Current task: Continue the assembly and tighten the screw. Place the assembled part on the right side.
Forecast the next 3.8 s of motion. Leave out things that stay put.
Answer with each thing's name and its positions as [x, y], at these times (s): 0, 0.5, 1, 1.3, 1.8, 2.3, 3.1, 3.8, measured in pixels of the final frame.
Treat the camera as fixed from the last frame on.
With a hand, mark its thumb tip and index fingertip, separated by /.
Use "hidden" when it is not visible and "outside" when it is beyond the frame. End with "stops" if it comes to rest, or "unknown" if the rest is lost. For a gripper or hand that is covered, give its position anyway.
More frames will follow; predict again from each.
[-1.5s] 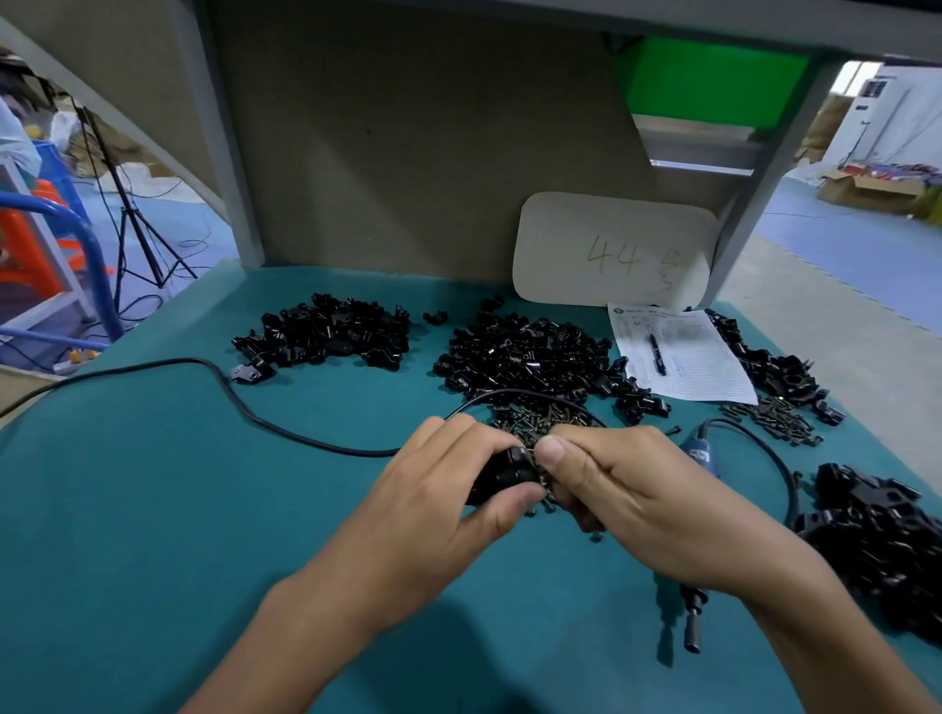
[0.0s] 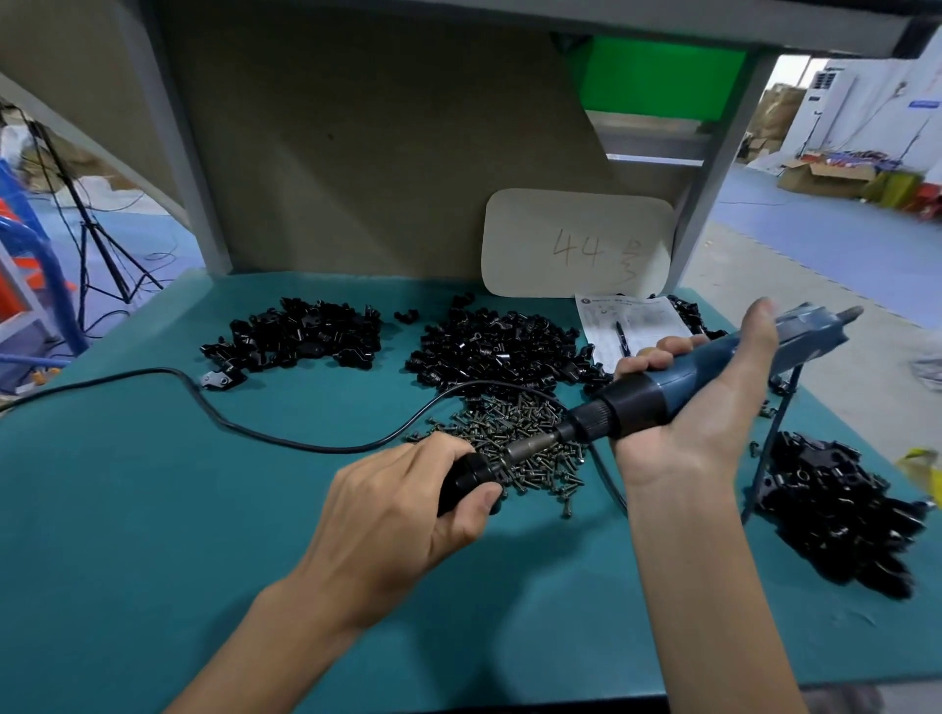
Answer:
black plastic clamp part: [465, 480] [474, 498] [462, 483] [462, 484] [461, 487] [460, 490] [445, 525] [497, 498]
blue corded electric screwdriver: hidden hidden [655, 403] [650, 402] [644, 400] [638, 400] [671, 378] [642, 464]
left hand: [488, 477]/[467, 477] [486, 478]/[487, 497] [485, 481]/[458, 473] [486, 488]/[457, 475] [480, 489]/[458, 473] [481, 490]/[452, 491] [458, 478]/[450, 535] [522, 507]/[506, 491]

